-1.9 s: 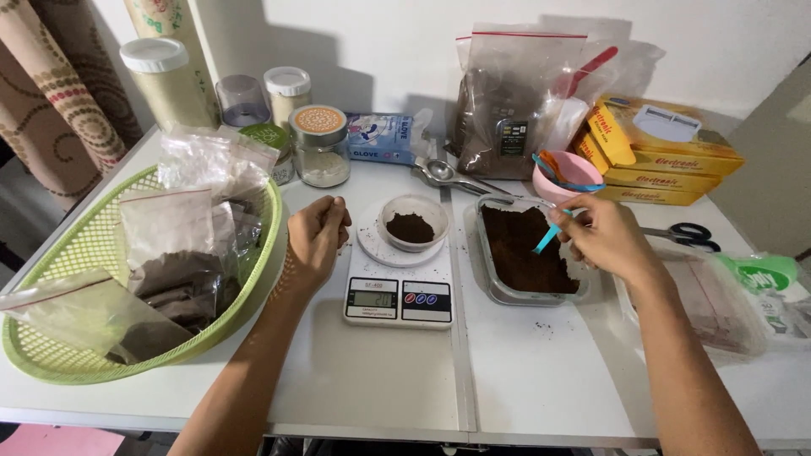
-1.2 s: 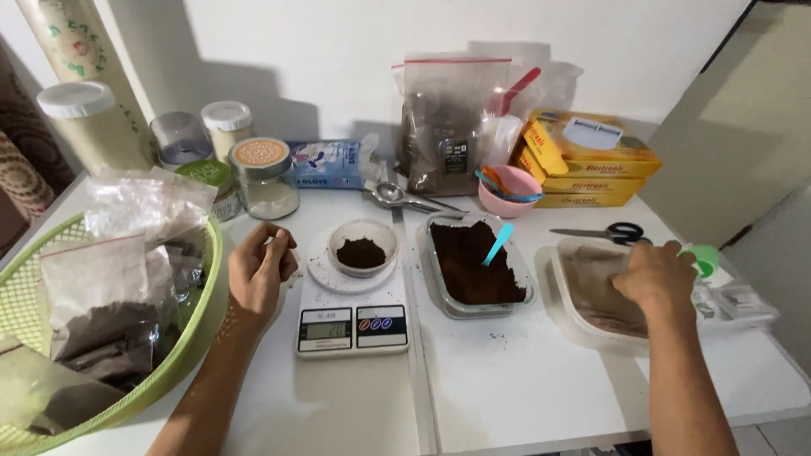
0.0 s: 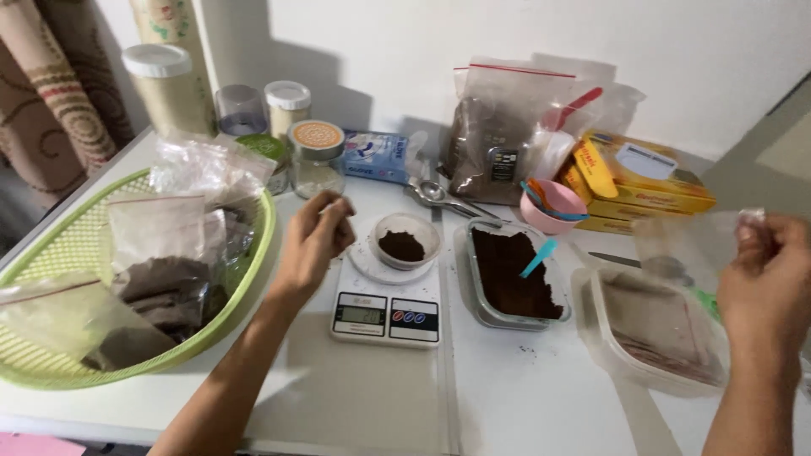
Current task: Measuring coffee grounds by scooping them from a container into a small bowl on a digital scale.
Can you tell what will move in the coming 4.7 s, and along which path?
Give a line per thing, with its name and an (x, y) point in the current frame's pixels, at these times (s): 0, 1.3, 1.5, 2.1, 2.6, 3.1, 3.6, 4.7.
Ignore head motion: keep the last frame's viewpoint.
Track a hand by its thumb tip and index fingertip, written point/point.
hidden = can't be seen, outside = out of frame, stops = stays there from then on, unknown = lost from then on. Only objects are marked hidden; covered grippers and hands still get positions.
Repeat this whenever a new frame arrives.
small clear plastic bag: (691, 243) (447, 244) (439, 234) (413, 252) (413, 273) (424, 286) (405, 257) (346, 228)
left hand: (343, 203)/(349, 218) (438, 239)/(419, 192) (437, 243)/(426, 202) (439, 295)/(442, 202) (426, 316)/(444, 253) (425, 314)/(447, 261) (414, 287)/(426, 242) (376, 240)/(360, 204)
right hand: (749, 232)/(753, 223) (459, 236)/(473, 227) (454, 240)/(464, 237) (444, 279)/(440, 276) (444, 286)/(426, 282) (424, 295)/(407, 284) (513, 254)/(498, 240) (565, 240)/(564, 245)

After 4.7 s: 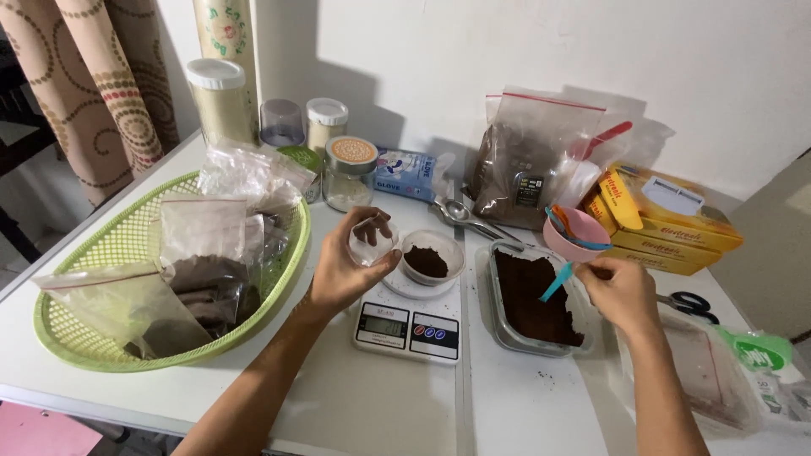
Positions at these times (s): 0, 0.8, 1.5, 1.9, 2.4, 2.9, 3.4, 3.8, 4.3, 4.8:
teal plastic spoon: (556, 282) (549, 274) (545, 241) (471, 232) (460, 240) (462, 238) (465, 230) (406, 248) (464, 249) (467, 239)
small clear plastic bag: (373, 241) (377, 252) (380, 252) (382, 252) (382, 255) (386, 254) stops
left hand: (401, 254)/(387, 219) (404, 262)/(391, 226) (404, 267)/(392, 222) (406, 268)/(395, 224) (406, 267)/(398, 227) (407, 269)/(397, 228) (407, 268)/(398, 226) (407, 266)/(398, 222) (408, 269)/(396, 227) (413, 270)/(401, 226)
right hand: (584, 266)/(582, 271) (556, 267)/(562, 274) (571, 234)/(583, 230) (494, 220)/(502, 223) (483, 228)/(493, 239) (491, 229)/(504, 240) (498, 222)/(513, 232) (417, 249)/(431, 253) (475, 246)/(482, 251) (498, 234)/(509, 245)

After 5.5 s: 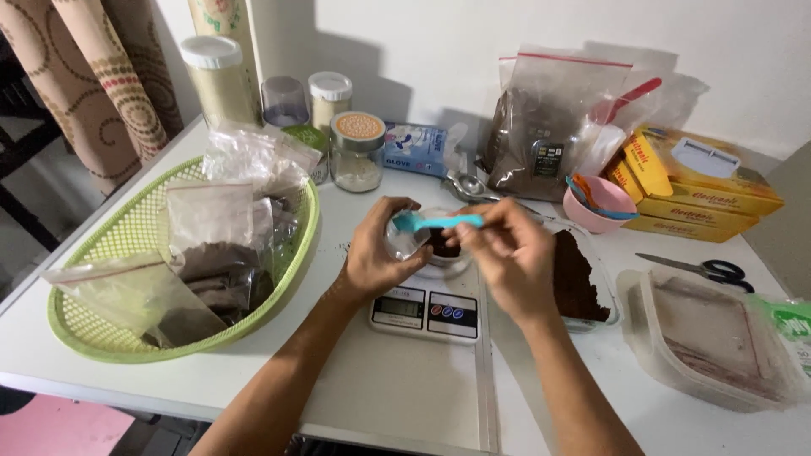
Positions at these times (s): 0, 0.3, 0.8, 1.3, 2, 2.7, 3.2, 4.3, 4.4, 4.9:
teal plastic spoon: (435, 222) (479, 214) (465, 230) (465, 216) (480, 233) (461, 230) (467, 214) (475, 213) (468, 220) (453, 245)
right hand: (454, 224)/(465, 233) (504, 211)/(513, 222) (495, 221)/(509, 238) (494, 215)/(511, 232) (500, 215)/(506, 228) (489, 222)/(494, 230) (507, 208)/(522, 225) (498, 218)/(502, 209) (488, 223)/(490, 214) (467, 242)/(467, 243)

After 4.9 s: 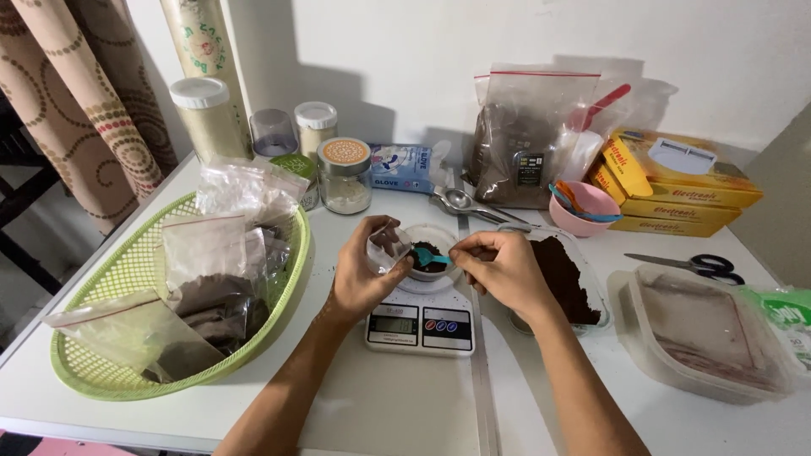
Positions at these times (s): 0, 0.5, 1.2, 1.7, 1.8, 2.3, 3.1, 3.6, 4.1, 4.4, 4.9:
teal plastic spoon: (438, 258) (451, 244) (423, 258) (426, 247) (447, 230) (440, 254) (453, 230) (446, 234) (431, 249) (445, 235) (435, 256)
right hand: (452, 255)/(452, 255) (469, 241)/(465, 247) (430, 253)/(431, 254) (450, 241)/(447, 236) (474, 219)/(473, 220) (447, 251)/(449, 247) (469, 230)/(468, 228) (458, 239)/(455, 239) (447, 251)/(441, 252) (455, 240)/(450, 240) (448, 260)/(441, 258)

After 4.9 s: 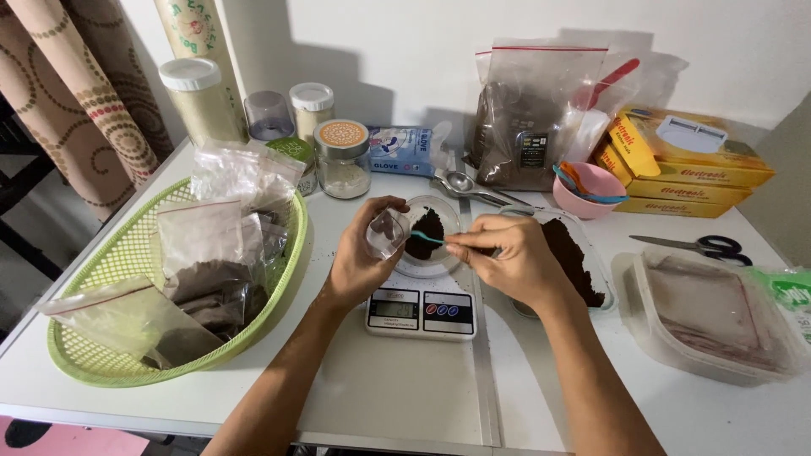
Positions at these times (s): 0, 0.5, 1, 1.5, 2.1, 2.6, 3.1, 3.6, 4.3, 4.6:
teal plastic spoon: (436, 241) (443, 232) (447, 221) (446, 237) (453, 228) (453, 229) (451, 224) (444, 234) (438, 242) (457, 220)
right hand: (449, 244)/(443, 242) (462, 239)/(455, 237) (465, 233)/(457, 230) (453, 250)/(451, 253) (455, 241)/(455, 245) (457, 242)/(457, 245) (460, 236)/(461, 242) (449, 255)/(455, 252) (440, 247)/(442, 248) (460, 227)/(461, 229)

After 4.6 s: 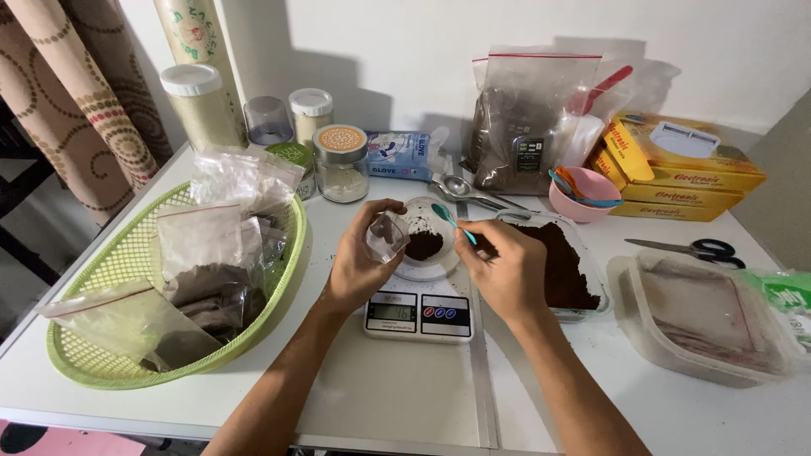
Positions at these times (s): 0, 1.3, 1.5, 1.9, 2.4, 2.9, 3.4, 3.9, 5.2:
teal plastic spoon: (454, 223) (455, 240) (464, 232) (469, 219) (429, 229) (476, 220) (447, 243) (449, 237) (443, 223)
right hand: (457, 230)/(458, 231) (470, 232)/(462, 237) (482, 225)/(475, 228) (490, 211)/(485, 215) (435, 225)/(429, 224) (499, 210)/(489, 215) (464, 232)/(454, 235) (467, 224)/(455, 228) (457, 237)/(449, 231)

